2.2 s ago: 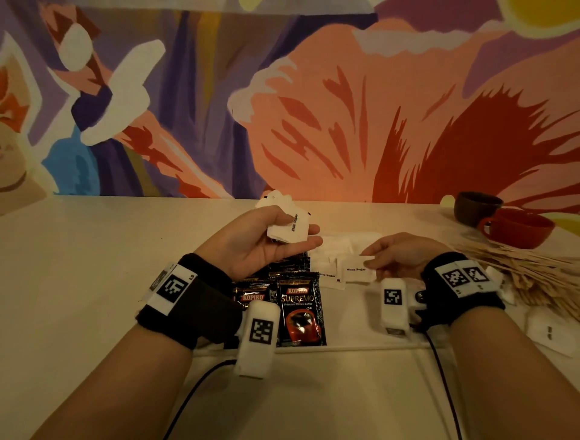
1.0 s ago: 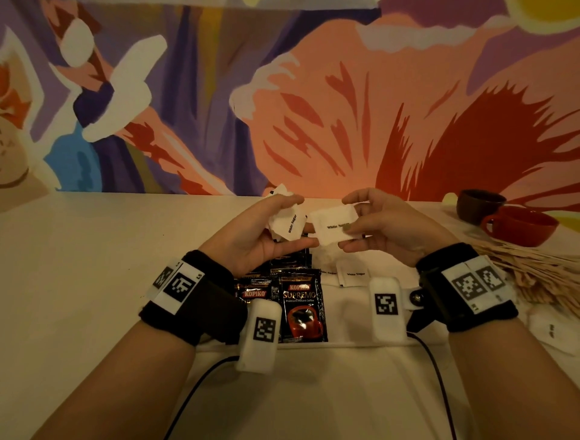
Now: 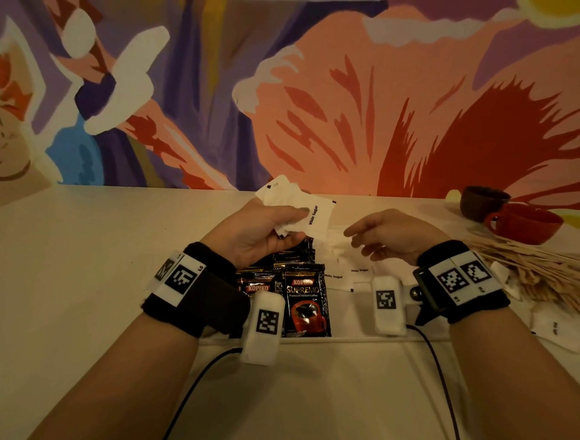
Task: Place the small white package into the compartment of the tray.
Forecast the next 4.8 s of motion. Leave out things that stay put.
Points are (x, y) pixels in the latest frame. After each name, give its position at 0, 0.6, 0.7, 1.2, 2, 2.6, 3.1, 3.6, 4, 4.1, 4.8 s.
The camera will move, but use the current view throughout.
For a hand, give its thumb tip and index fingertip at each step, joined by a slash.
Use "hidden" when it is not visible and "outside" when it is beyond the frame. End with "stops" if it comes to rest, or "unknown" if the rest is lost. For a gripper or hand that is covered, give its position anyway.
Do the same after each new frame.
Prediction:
stack of white sugar packets: (283, 198) (290, 199) (289, 195) (290, 210) (278, 219) (282, 219) (285, 220) (283, 217) (281, 213) (282, 214) (298, 217)
white sugar packet: (314, 216) (315, 234) (317, 235) (348, 242) (374, 262) (362, 295) stops
white sugar packet: hidden hidden hidden (302, 220) (299, 236) (310, 245) (326, 239) (335, 240) (341, 239) (342, 238) (340, 292)
left hand: (309, 210)/(308, 200) (319, 223)/(316, 212) (318, 206)/(316, 205) (304, 212)/(314, 210) (301, 230)/(303, 222) (314, 237)/(314, 234) (317, 235)/(317, 227) (315, 241)/(312, 232) (317, 240)/(315, 219) (316, 240)/(315, 221) (306, 232)/(314, 217)
right hand: (358, 243)/(345, 237) (329, 235)/(323, 212) (328, 245)/(319, 214) (352, 247)/(348, 242) (389, 258)/(387, 254) (355, 225)/(347, 232) (330, 247)/(326, 223) (343, 254)/(344, 225) (361, 261)/(353, 220) (357, 259)/(350, 222) (354, 268)/(357, 262)

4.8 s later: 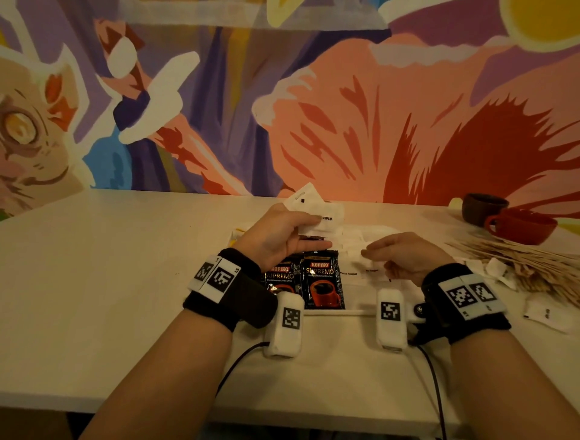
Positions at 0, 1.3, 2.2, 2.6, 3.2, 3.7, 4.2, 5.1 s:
white sugar packet: (325, 217) (343, 235) (374, 261) (374, 274) (376, 276) hidden hidden hidden
white sugar packet: hidden (307, 207) (320, 208) (333, 214) (343, 241) (355, 277) hidden hidden
left hand: (322, 220)/(328, 208) (337, 228)/(330, 215) (323, 226)/(324, 211) (324, 223)/(329, 215) (336, 223)/(342, 226) (329, 213)/(341, 214) (492, 226)/(510, 232) (496, 309)/(461, 281)
right hand: (363, 257)/(365, 253) (339, 243)/(329, 232) (390, 264)/(391, 258) (389, 276)/(392, 263) (359, 244)/(356, 235) (366, 275)/(365, 267) (545, 270)/(539, 272) (545, 333)/(546, 320)

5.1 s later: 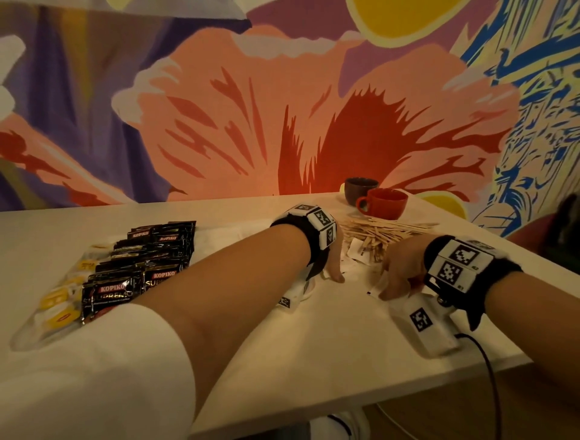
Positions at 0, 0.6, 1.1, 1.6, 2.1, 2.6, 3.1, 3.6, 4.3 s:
bunch of white sugar packets: hidden hidden (328, 242) (254, 196) (165, 206) (155, 216) (151, 222) (154, 224) (159, 233)
white sugar packet: hidden hidden hidden (323, 186) (190, 200) (174, 214) (202, 224) (207, 280) (202, 294)
left hand: (345, 286)/(328, 264) (345, 288)/(328, 264) (338, 231)/(324, 231) (257, 186)/(251, 186) (160, 190)/(185, 187) (163, 216)/(171, 195) (154, 223)/(164, 203) (158, 225)/(166, 207) (174, 236)/(178, 221)
right hand: (381, 300)/(388, 287) (354, 262)/(347, 245) (347, 236)/(349, 230) (324, 182)/(328, 170) (187, 201)/(196, 179) (184, 232)/(193, 183) (207, 246)/(205, 207) (220, 277)/(206, 260) (182, 255)/(180, 239)

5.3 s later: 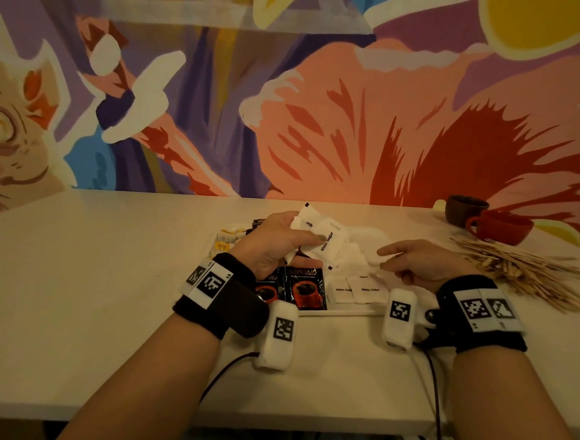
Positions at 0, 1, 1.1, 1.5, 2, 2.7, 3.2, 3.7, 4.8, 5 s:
white sugar packet: (328, 240) (350, 294) (348, 297) (348, 297) (348, 297) (348, 297) hidden hidden hidden hidden
white sugar packet: hidden (318, 226) (320, 230) (343, 250) (370, 276) (378, 298) stops
white sugar packet: hidden (287, 247) (289, 248) (301, 251) (332, 261) (356, 274) (356, 292) (353, 292) (340, 299) (340, 299)
left hand: (325, 240)/(326, 225) (313, 223)/(317, 224) (315, 225)/(320, 226) (321, 203)/(339, 237) (345, 262)/(360, 236) (362, 268)/(375, 255) (343, 276)/(352, 242) (330, 276)/(349, 247) (337, 253)/(324, 251) (340, 237)/(328, 245)
right hand: (383, 271)/(376, 259) (350, 278)/(348, 275) (351, 257)/(348, 261) (348, 256)/(342, 233) (381, 280)/(368, 252) (374, 252)/(370, 253) (368, 284)/(363, 272) (366, 284)/(361, 273) (390, 258)/(383, 258) (383, 248)/(375, 248)

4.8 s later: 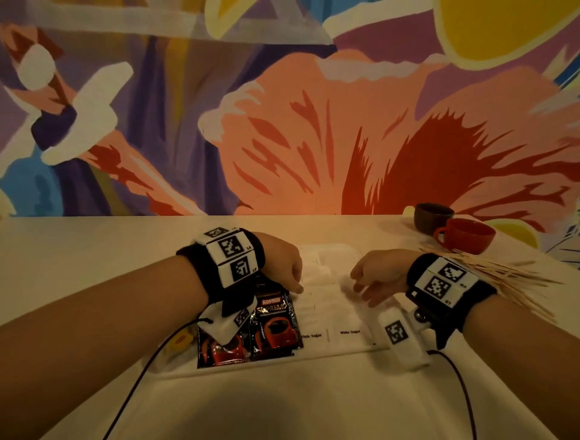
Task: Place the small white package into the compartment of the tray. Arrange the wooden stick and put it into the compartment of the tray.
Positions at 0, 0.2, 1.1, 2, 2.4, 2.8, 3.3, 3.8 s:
black Kopiko coffee sachet: (276, 322) (276, 322) (286, 316) (271, 319) stops
left hand: (305, 286)/(293, 281) (308, 268)/(297, 274) (258, 290)/(277, 253) (274, 237)/(292, 246) (278, 250)/(288, 262) unknown
right hand: (361, 285)/(354, 282) (354, 273)/(346, 271) (308, 302)/(304, 292) (352, 280)/(341, 278) (340, 270)/(333, 271) (327, 260)/(324, 259) (344, 250)/(335, 242) (470, 286)/(484, 281)

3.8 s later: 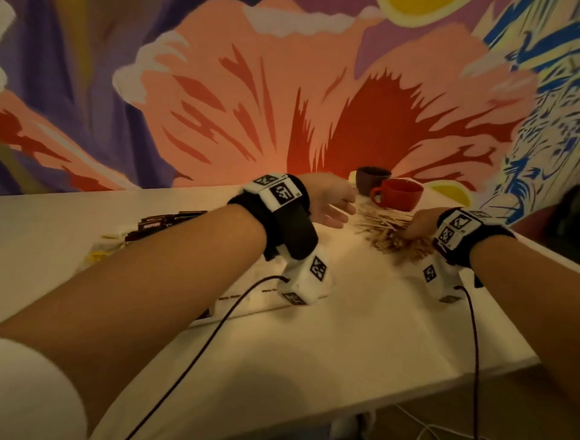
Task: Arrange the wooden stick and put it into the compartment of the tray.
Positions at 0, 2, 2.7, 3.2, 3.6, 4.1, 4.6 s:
bundle of wooden stir sticks: hidden hidden (361, 222) (369, 178) (383, 160) (378, 159) (366, 152)
left hand: (356, 194)/(353, 203) (370, 230)/(376, 222) (346, 214)/(358, 211) (343, 218)/(350, 223) (342, 199)/(342, 207) (391, 211)/(371, 192) (363, 195)/(365, 210)
right hand: (397, 240)/(410, 235) (365, 231)/(367, 240) (355, 211)/(369, 212) (368, 183)/(367, 191) (381, 153)/(376, 154) (376, 148)/(368, 148) (369, 133)/(361, 139)

